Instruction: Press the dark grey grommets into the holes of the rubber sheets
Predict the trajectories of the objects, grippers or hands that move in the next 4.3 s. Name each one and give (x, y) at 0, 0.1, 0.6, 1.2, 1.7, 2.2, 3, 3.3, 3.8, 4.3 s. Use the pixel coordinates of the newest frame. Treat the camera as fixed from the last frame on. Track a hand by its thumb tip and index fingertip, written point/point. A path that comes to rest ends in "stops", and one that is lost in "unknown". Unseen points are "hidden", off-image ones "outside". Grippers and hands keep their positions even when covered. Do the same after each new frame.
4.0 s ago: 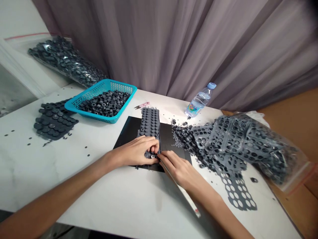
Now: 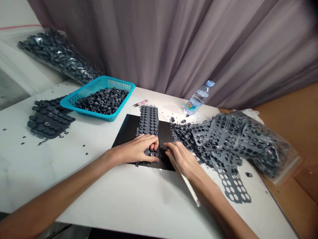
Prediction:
long white pointed tool: (183, 177) (184, 174) (182, 178) (180, 179) (177, 182) (183, 176) (186, 175) (183, 178) (179, 178) (185, 176)
right hand: (167, 153)/(163, 145) (166, 155)/(162, 148) (162, 160)/(161, 160) (162, 160)/(159, 156) (165, 154)/(162, 148) (162, 162)/(161, 159) (164, 159)/(162, 154) (161, 161)/(162, 159) (160, 158)/(159, 154) (166, 155)/(163, 150)

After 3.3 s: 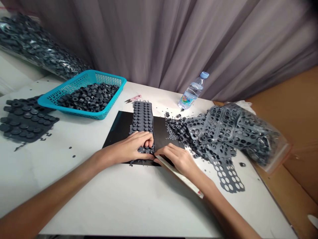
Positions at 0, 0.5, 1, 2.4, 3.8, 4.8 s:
dark grey rubber grommet sheet: (143, 131) (142, 130) (142, 131) (145, 132) (145, 130) (141, 119)
long white pointed tool: (178, 175) (175, 176) (181, 174) (209, 149) (186, 166) (173, 162)
left hand: (155, 157)/(148, 148) (156, 158)/(148, 149) (155, 157)/(149, 148) (154, 155)/(153, 153) (154, 156)/(152, 151) (150, 141)/(153, 139)
right hand: (156, 158)/(157, 156) (155, 156)/(154, 152) (161, 152)/(158, 147) (196, 133)/(196, 133) (170, 148)/(169, 150) (141, 98)/(138, 94)

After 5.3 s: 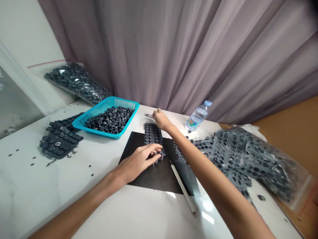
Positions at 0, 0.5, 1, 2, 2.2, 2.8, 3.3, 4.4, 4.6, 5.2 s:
dark grey rubber grommet sheet: (154, 141) (158, 146) (158, 151) (159, 154) (161, 155) (165, 151) (165, 151) (166, 151) (166, 150) (162, 147)
pink thread snips: (152, 116) (181, 157) (179, 166) (178, 174) (188, 172) (202, 167) (199, 169) (189, 170) (189, 170) (190, 168)
left hand: (161, 155)/(164, 149) (167, 166)/(168, 165) (167, 174)/(172, 174) (163, 172)/(157, 167) (158, 165)/(146, 178) (176, 168)/(176, 169) (174, 166)/(171, 168) (176, 164)/(179, 167) (173, 160)/(176, 165) (165, 155)/(163, 161)
right hand: (152, 117)/(152, 114) (187, 157)/(186, 162) (174, 168)/(176, 172) (173, 176)/(175, 178) (176, 169)/(178, 173) (183, 165)/(182, 169) (182, 170)/(182, 170) (191, 177)/(187, 169) (191, 178)/(185, 170) (190, 171)/(183, 162)

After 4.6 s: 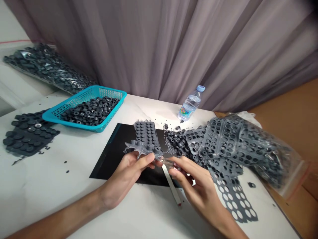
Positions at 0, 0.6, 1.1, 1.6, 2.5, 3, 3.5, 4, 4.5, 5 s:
dark grey rubber grommet sheet: (146, 141) (142, 138) (141, 136) (144, 143) (145, 145) (146, 145) (146, 145) (146, 145) (147, 145) (150, 151)
pink thread snips: (172, 163) (175, 160) (171, 158) (169, 163) (167, 163) (169, 164) (167, 163) (167, 163) (171, 163) (165, 171)
left hand: (153, 153)/(158, 158) (146, 147)/(143, 154) (146, 148)/(146, 153) (155, 158)/(157, 151) (156, 160)/(157, 148) (157, 161)/(157, 152) (156, 161)/(156, 153) (156, 162)/(156, 155) (156, 161)/(156, 162) (151, 167)/(155, 175)
right hand: (174, 171)/(168, 163) (174, 163)/(167, 154) (169, 165)/(163, 155) (170, 169)/(162, 157) (171, 170)/(164, 159) (172, 171)/(166, 161) (172, 171)/(166, 158) (172, 170)/(166, 159) (177, 170)/(171, 157) (171, 174)/(163, 164)

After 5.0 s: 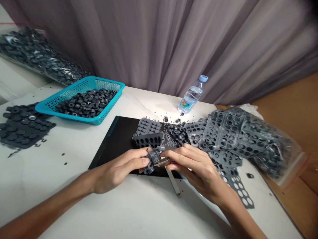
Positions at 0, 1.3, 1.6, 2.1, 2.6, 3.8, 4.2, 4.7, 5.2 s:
pink thread snips: (165, 162) (163, 154) (173, 150) (167, 156) stops
left hand: (150, 158)/(155, 166) (147, 141)/(151, 143) (154, 154)/(157, 144) (155, 156)/(162, 149) (156, 157)/(163, 147) (159, 157)/(161, 151) stops
right hand: (171, 166)/(163, 155) (164, 158)/(159, 164) (173, 158)/(168, 148) (173, 161)/(169, 149) stops

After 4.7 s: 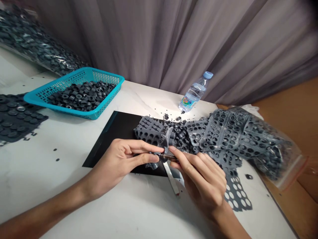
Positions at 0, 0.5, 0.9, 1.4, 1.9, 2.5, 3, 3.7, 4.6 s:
dark grey rubber grommet sheet: (152, 137) (152, 137) (151, 137) (152, 137) (148, 157) (119, 157) (124, 147) (132, 128) (135, 129)
long white pointed tool: (169, 173) (169, 173) (169, 173) (169, 173) (169, 173) (169, 173) (169, 173) (169, 173) (163, 164)
pink thread snips: (169, 157) (168, 157) (167, 157) (174, 155) (180, 148) (170, 155) (159, 103) (153, 100) (155, 100)
left hand: (160, 157)/(163, 150) (160, 158)/(163, 150) (160, 159)/(164, 152) (159, 160)/(162, 149) (155, 152)/(149, 144) (132, 131)/(124, 124) (138, 123)/(134, 122) (136, 111)/(127, 102) (141, 156)/(141, 147)
right hand: (176, 163)/(173, 147) (173, 163)/(170, 146) (174, 161)/(171, 146) (177, 161)/(173, 146) (172, 149)/(175, 156) (161, 159)/(169, 158) (159, 108)/(158, 107) (154, 103)/(157, 100) (167, 158)/(164, 155)

